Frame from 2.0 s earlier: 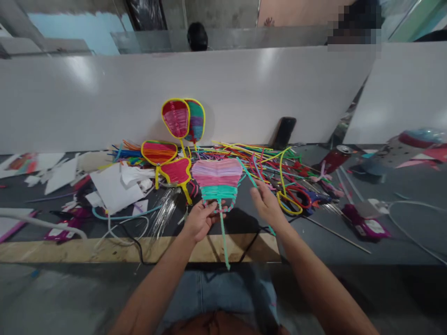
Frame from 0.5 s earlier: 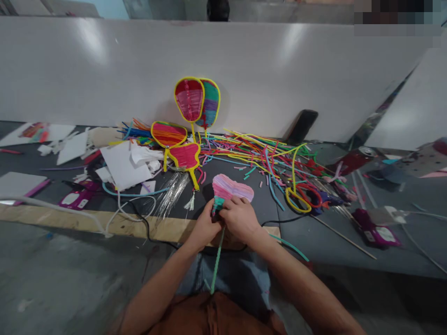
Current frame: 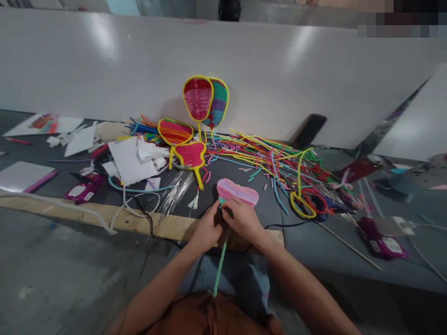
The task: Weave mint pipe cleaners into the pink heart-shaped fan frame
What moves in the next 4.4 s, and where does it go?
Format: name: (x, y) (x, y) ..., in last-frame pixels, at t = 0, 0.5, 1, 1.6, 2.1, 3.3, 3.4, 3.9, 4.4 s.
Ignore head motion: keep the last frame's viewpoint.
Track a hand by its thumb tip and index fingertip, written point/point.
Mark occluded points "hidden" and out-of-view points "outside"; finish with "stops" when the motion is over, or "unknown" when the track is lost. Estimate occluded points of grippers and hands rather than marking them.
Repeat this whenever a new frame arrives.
mint pipe cleaner: (255, 226) (244, 217) (248, 221) (248, 215) (241, 214) (232, 207) stops
left hand: (223, 225)/(226, 203) (226, 216)/(232, 214) (222, 216)/(228, 214) (222, 210)/(225, 209) (219, 210)/(222, 210) (226, 208)/(225, 211) (225, 206)/(225, 211) (226, 206)/(227, 208) (231, 208)/(228, 216)
right hand: (225, 210)/(222, 210) (246, 218)/(245, 217) (259, 224)/(258, 227) (268, 211)/(267, 211) (244, 215)/(239, 216) (236, 213)/(233, 213) (237, 213)/(233, 214) (236, 215)/(231, 215) (237, 211)/(233, 212)

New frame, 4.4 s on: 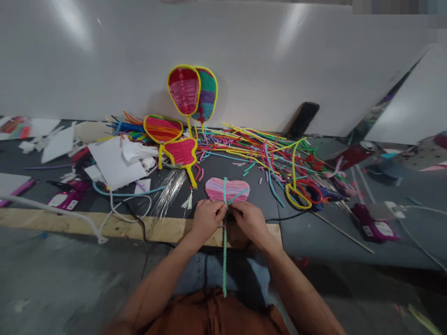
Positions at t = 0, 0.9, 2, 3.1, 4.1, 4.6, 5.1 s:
pink heart-shaped pipe cleaner fan: (227, 196) (225, 189) (227, 155) (219, 158) (231, 160) stops
mint pipe cleaner: (226, 202) (226, 200) (224, 175) (216, 178) (228, 177) (230, 178) (231, 179)
left hand: (226, 206)/(223, 214) (208, 195)/(210, 195) (232, 174)/(228, 167) (223, 175)/(217, 174) (230, 177)/(225, 171) stops
right hand: (232, 208)/(228, 210) (242, 201)/(240, 203) (246, 172)/(246, 173) (238, 176)/(235, 179) (237, 175)/(237, 176) (236, 176)/(235, 182) (233, 179)/(232, 178)

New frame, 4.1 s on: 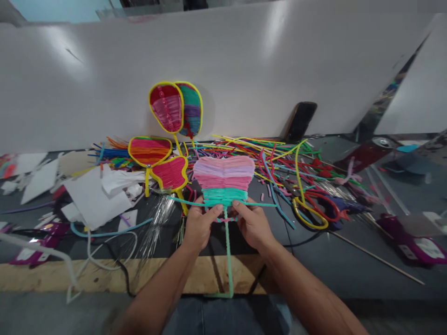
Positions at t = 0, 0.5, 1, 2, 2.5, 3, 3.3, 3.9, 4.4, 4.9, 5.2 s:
pink heart-shaped pipe cleaner fan: (224, 183) (228, 183) (227, 183) (234, 181) (237, 178) (234, 180) (234, 180) (233, 180) (232, 180) stops
mint pipe cleaner: (223, 205) (225, 205) (227, 206) (232, 203) (234, 201) (232, 204) (232, 203) (232, 201) (231, 202) stops
left hand: (224, 206)/(219, 197) (226, 208)/(222, 198) (224, 206)/(220, 197) (213, 200)/(210, 193) (211, 199)/(208, 199) (216, 199)/(213, 198) (214, 198)/(213, 199) (216, 199)/(215, 204) (217, 198)/(216, 201) (221, 201)/(221, 201) (222, 204)/(219, 202)

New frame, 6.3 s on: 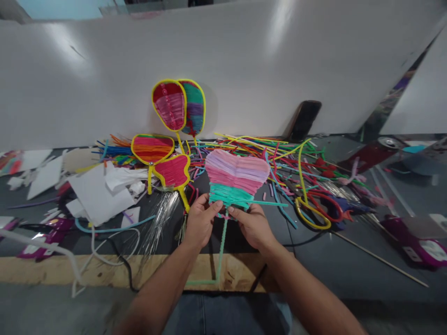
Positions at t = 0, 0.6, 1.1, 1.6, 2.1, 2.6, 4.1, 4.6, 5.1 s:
pink heart-shaped pipe cleaner fan: (235, 181) (221, 177) (223, 177) (219, 177) (227, 181) (221, 180) (221, 180) (219, 179) (225, 180)
mint pipe cleaner: (231, 204) (223, 199) stops
right hand: (229, 209)/(230, 200) (245, 196)/(247, 194) (240, 200)/(241, 201) (241, 200)/(243, 199) (239, 205)/(238, 202) (233, 206)/(230, 203) (232, 207)/(229, 205) (239, 197)/(237, 207) (240, 201)/(233, 205)

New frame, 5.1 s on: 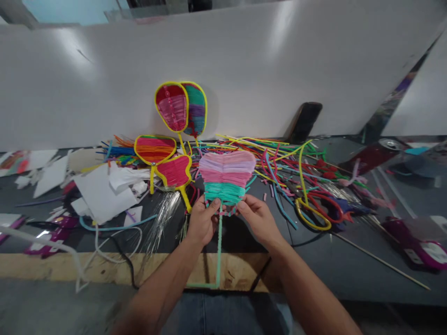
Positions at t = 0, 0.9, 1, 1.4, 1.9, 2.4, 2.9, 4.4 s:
pink heart-shaped pipe cleaner fan: (226, 180) (240, 188) (241, 189) (243, 185) (233, 179) (231, 178) stops
mint pipe cleaner: (223, 201) (238, 215) (239, 215) (239, 209) (232, 200) (228, 200) (229, 197) (228, 201)
left hand: (223, 198)/(220, 196) (226, 215)/(223, 207) (225, 211)/(228, 207) (231, 207)/(233, 201) (225, 200)/(227, 193) (216, 195)/(218, 198) (218, 196)/(218, 197) (219, 201)/(218, 192)
right hand: (240, 201)/(234, 205) (250, 193)/(251, 187) (251, 192)/(253, 185) (250, 192)/(253, 184) (239, 199)/(236, 194) (249, 193)/(248, 186) (243, 201)/(242, 199) (239, 199)/(239, 199)

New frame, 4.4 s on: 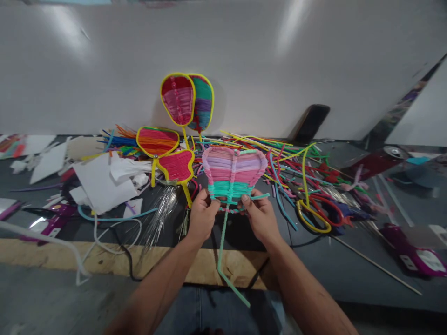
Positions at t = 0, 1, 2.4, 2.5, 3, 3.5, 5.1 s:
right hand: (243, 197)/(242, 197) (246, 197)/(251, 187) (250, 192)/(249, 183) (253, 190)/(249, 185) (240, 198)/(237, 203) (237, 203)/(235, 198) (236, 201)/(234, 204)

